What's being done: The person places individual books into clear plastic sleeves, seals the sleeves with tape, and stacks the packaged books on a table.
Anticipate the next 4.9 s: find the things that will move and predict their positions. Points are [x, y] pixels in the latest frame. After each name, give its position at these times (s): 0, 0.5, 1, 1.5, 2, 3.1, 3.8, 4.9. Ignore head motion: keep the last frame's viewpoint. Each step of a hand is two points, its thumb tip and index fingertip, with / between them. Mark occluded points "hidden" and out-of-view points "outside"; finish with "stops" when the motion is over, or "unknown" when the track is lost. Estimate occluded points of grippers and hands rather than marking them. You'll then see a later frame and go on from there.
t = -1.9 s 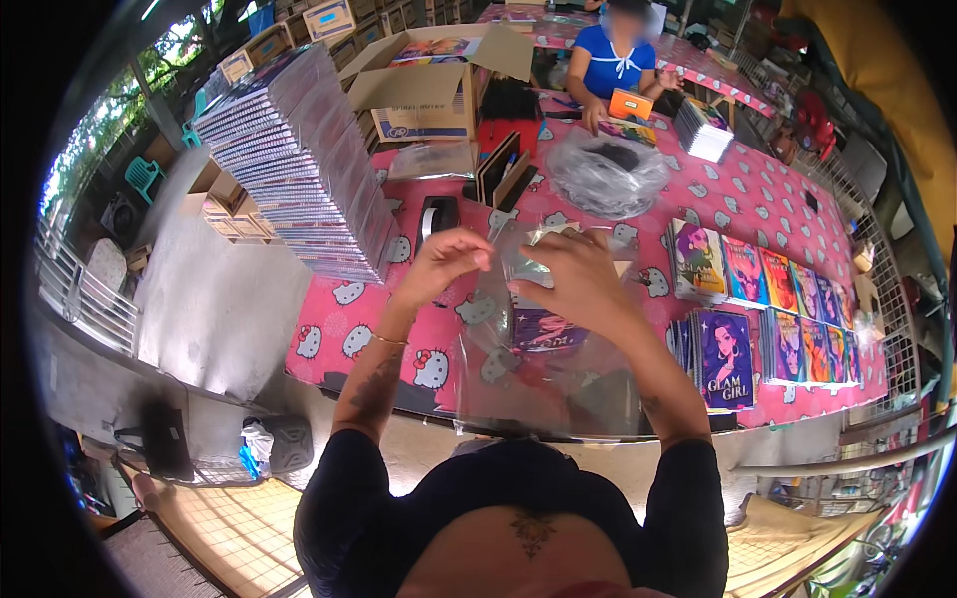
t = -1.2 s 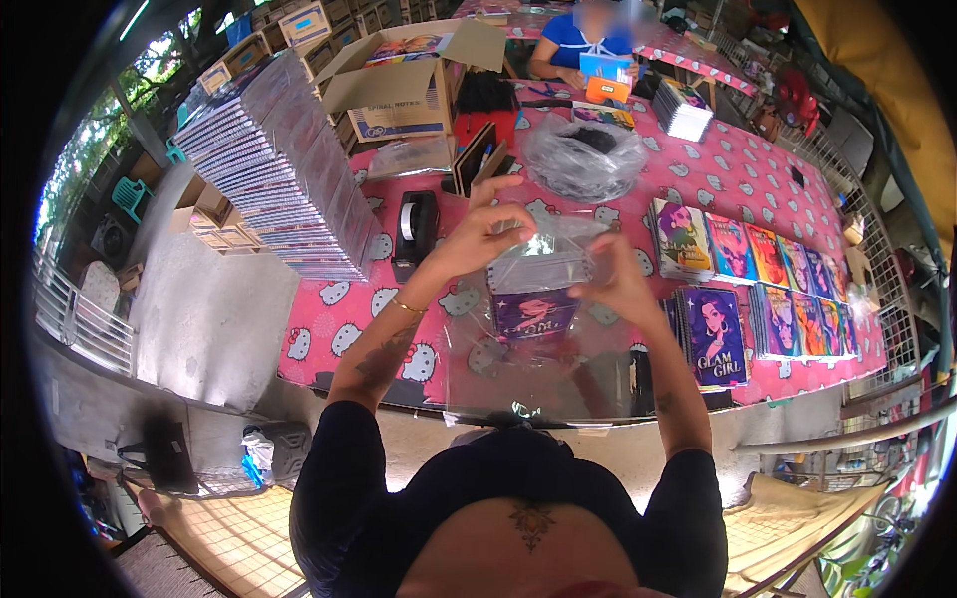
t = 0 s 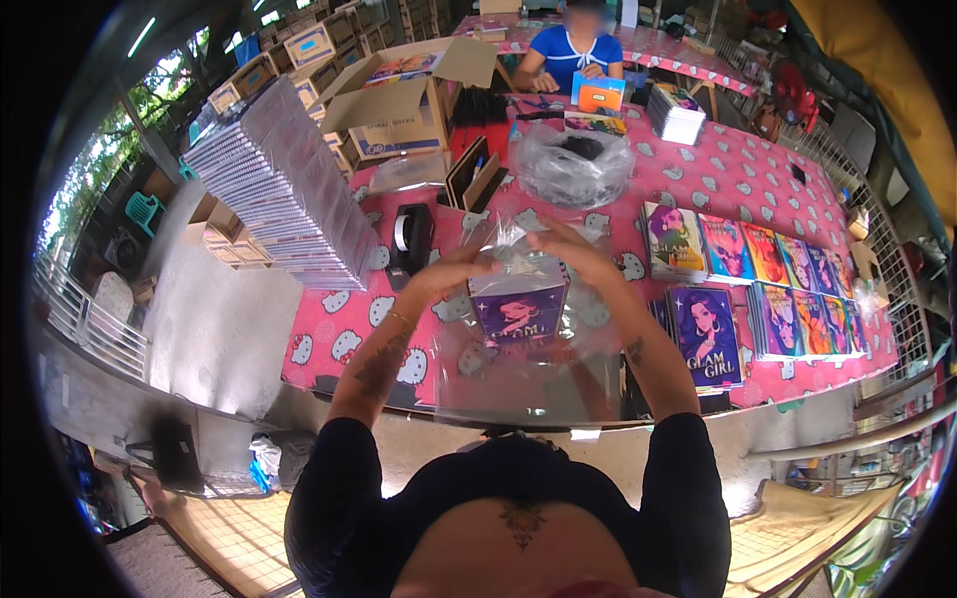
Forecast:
plastic-wrapped bundle of purple notebooks: [519, 300] [519, 301] [519, 306] [520, 300] [519, 302] [519, 301] [522, 321] [527, 319]
left hand: [497, 266]/[494, 237] [491, 280]/[495, 264] [496, 291]/[496, 273] [510, 266]/[513, 257] [506, 238]/[510, 226] [513, 255]/[505, 247] [529, 314]/[519, 267] [429, 257]/[439, 246]
right hand: [532, 239]/[532, 226] [530, 286]/[516, 234] [534, 294]/[533, 272] [536, 268]/[530, 252] [532, 265]/[531, 251] [536, 269]/[532, 223] [528, 284]/[543, 235] [561, 288]/[562, 262]

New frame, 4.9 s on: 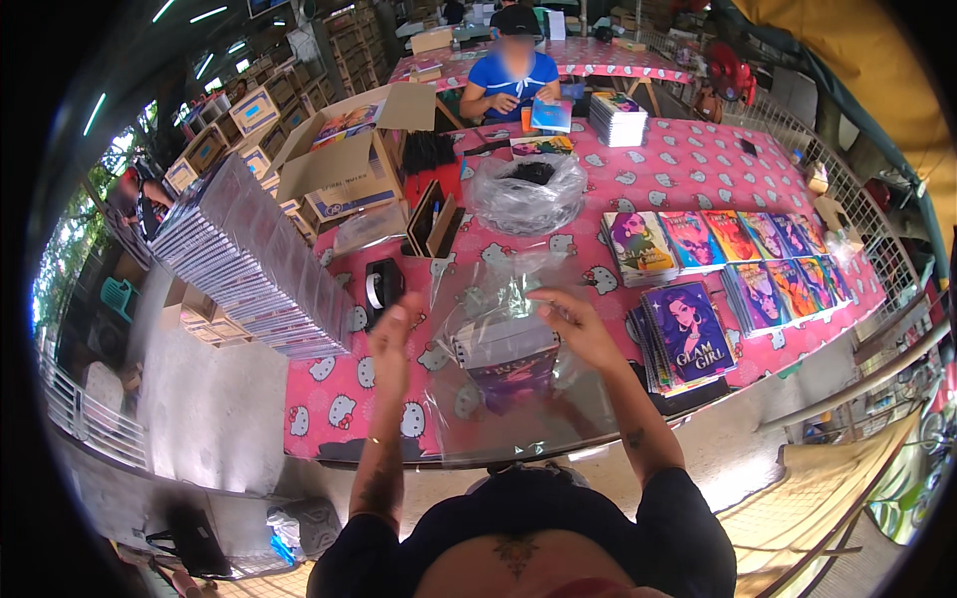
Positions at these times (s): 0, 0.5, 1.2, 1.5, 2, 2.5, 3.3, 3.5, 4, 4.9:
plastic-wrapped bundle of purple notebooks: [510, 356] [501, 367] [495, 373] [507, 360] [496, 367] [498, 371] [504, 364] stops
left hand: [403, 314]/[411, 301] [371, 328]/[374, 329] [447, 332]/[454, 320] [475, 331]/[479, 322] [509, 328]/[510, 326] [524, 346]/[517, 302] [495, 328]/[484, 301] [501, 309]/[491, 289] [488, 294]/[484, 285] [485, 334]/[492, 313]
right hand: [537, 319]/[532, 293] [469, 359]/[468, 341] [475, 369]/[475, 323] [554, 370]/[556, 326] [541, 373]/[517, 345] [536, 339]/[525, 311] [515, 307]/[505, 280] [510, 302]/[500, 273] [511, 313]/[502, 260] [533, 330]/[515, 300]

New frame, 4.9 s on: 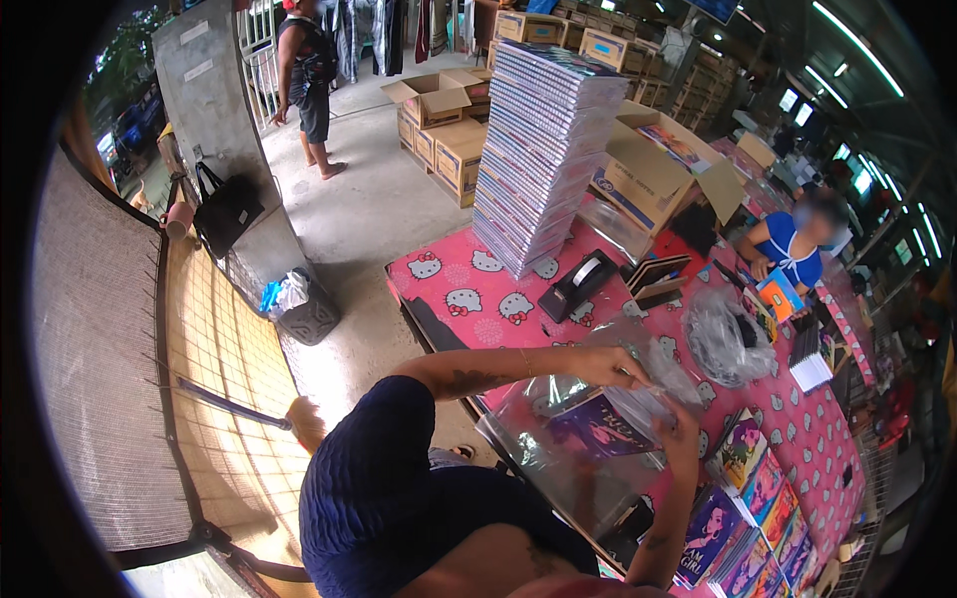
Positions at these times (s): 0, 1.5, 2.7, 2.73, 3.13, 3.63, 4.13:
plastic-wrapped bundle of purple notebooks: [613, 419] [612, 418] [611, 418] [614, 420] [605, 421] [646, 393] [634, 39]
left hand: [632, 393]/[649, 387] [578, 305]/[573, 283] [644, 373]/[646, 372] [647, 376]/[648, 375] [630, 394]/[622, 395] [613, 403]/[623, 363] outside
right hand: [651, 426]/[664, 396] [655, 411]/[662, 397] [651, 410]/[657, 401] [651, 409]/[656, 400] [650, 408]/[659, 391] [651, 423]/[673, 406] [701, 473]/[712, 460]

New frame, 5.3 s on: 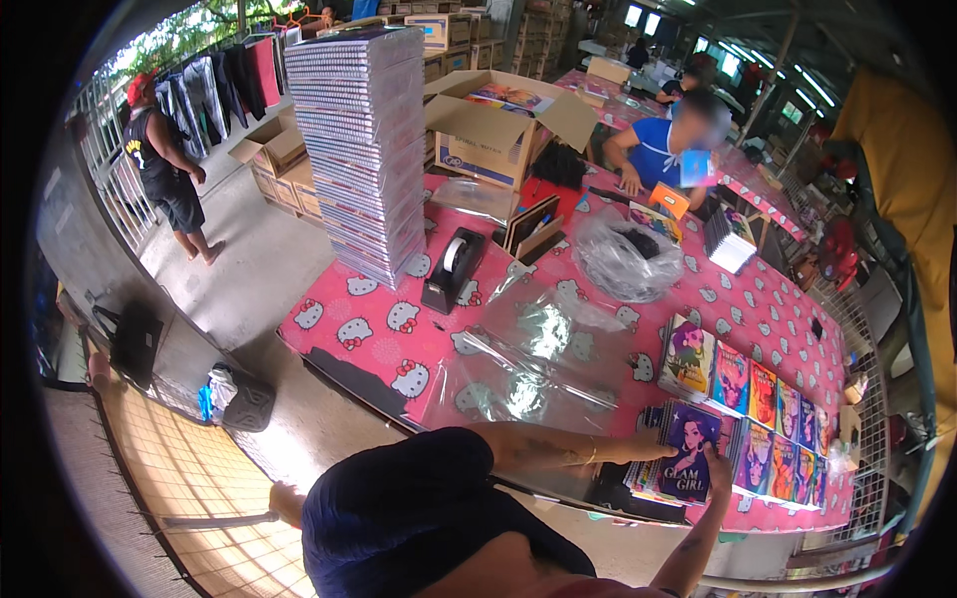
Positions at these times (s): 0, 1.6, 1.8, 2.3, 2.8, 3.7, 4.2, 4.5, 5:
bundle of spiral notebooks with blue back and purple front: [688, 454] [430, 325] [380, 329] [386, 325] [386, 321] [528, 382] stops
left hand: [675, 450]/[661, 439] [406, 346]/[397, 298] [363, 341]/[350, 299] [368, 339]/[354, 296] [392, 339]/[375, 271] [511, 364]/[496, 364] [448, 412]/[450, 400] [454, 406]/[457, 394] [467, 345]/[470, 342]
right hand: [707, 443]/[704, 456] [469, 336]/[486, 300] [403, 343]/[425, 301] [400, 339]/[426, 299] [393, 345]/[414, 309] [565, 399]/[557, 402] [532, 464]/[539, 455] [527, 459]/[534, 451] [587, 425]/[590, 414]

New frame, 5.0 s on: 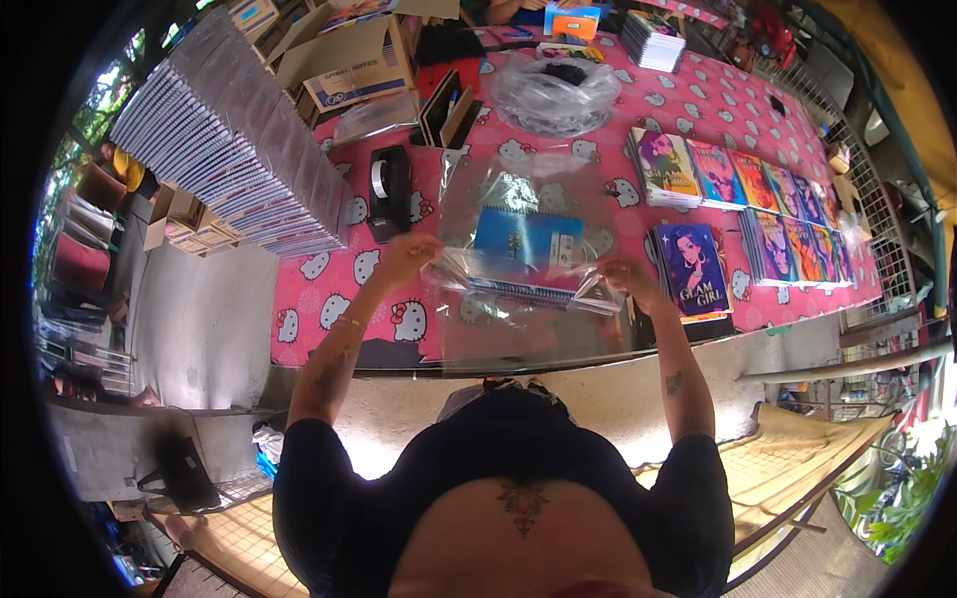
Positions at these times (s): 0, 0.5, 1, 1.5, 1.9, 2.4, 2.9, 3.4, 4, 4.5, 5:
clear plastic sheet: [528, 239] [529, 241] [531, 244] [535, 242] [536, 239] [540, 254] [525, 258] stops
left hand: [444, 256]/[446, 252] [441, 242]/[447, 252] [433, 248]/[441, 254] [527, 179]/[529, 173] [528, 178]/[535, 163] [517, 238]/[522, 232] [523, 262]/[523, 256] [521, 269]/[530, 248] [451, 265]/[444, 244] [379, 234]/[383, 234] [520, 251]/[512, 256]
right hand: [602, 273]/[600, 262] [607, 262]/[610, 244] [562, 287]/[570, 270] [489, 312]/[500, 272] [493, 312]/[500, 273] [490, 304]/[498, 266] [499, 298]/[504, 267] [620, 236]/[620, 233] [537, 304]/[543, 270] [541, 302]/[544, 268] [535, 304]/[539, 274]

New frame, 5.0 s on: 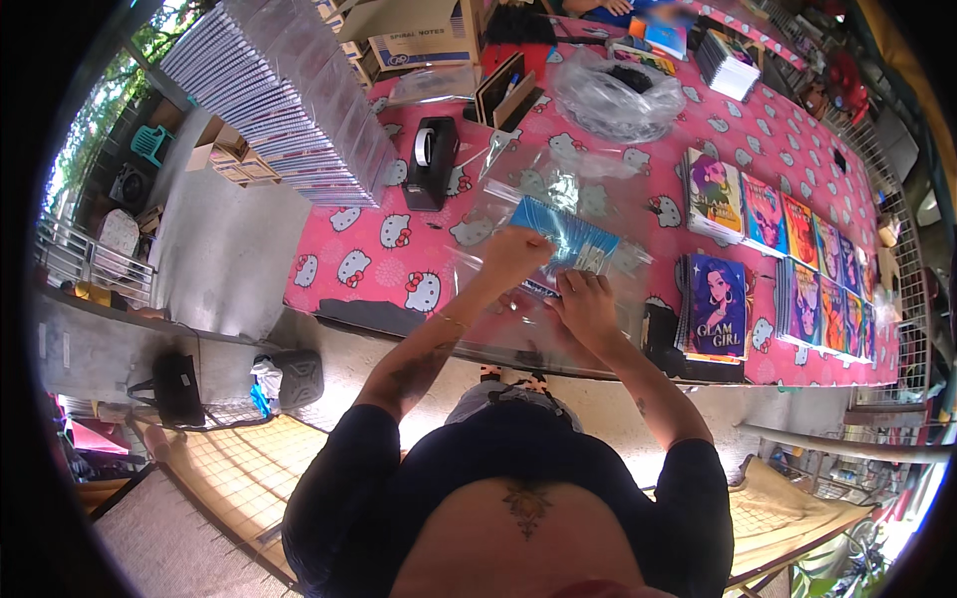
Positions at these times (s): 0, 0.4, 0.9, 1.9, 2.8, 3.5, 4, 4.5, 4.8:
bundle of spiral notebooks with blue back and purple front: [558, 251] [555, 253] [558, 243] [535, 220] [531, 226] [553, 228] [552, 225] [549, 238] [544, 240]
clear plastic sheet: [558, 254] [556, 257] [558, 234] [523, 211] [523, 209] [551, 212] [552, 206] [549, 219] [545, 219]
left hand: [546, 248]/[538, 251] [544, 270]/[520, 264] [504, 248]/[510, 227] [415, 194]/[414, 196] [429, 183]/[434, 171] [548, 181]/[557, 176] [546, 182]/[541, 151] [534, 224]/[542, 189] [529, 225]/[540, 194]
right hand: [551, 304]/[561, 276] [546, 297]/[559, 263] [620, 185]/[607, 212] [506, 210]/[507, 171] [501, 213]/[508, 174] [581, 261]/[577, 216] [588, 181]/[589, 157] [584, 232]/[575, 194] [575, 228]/[578, 210]

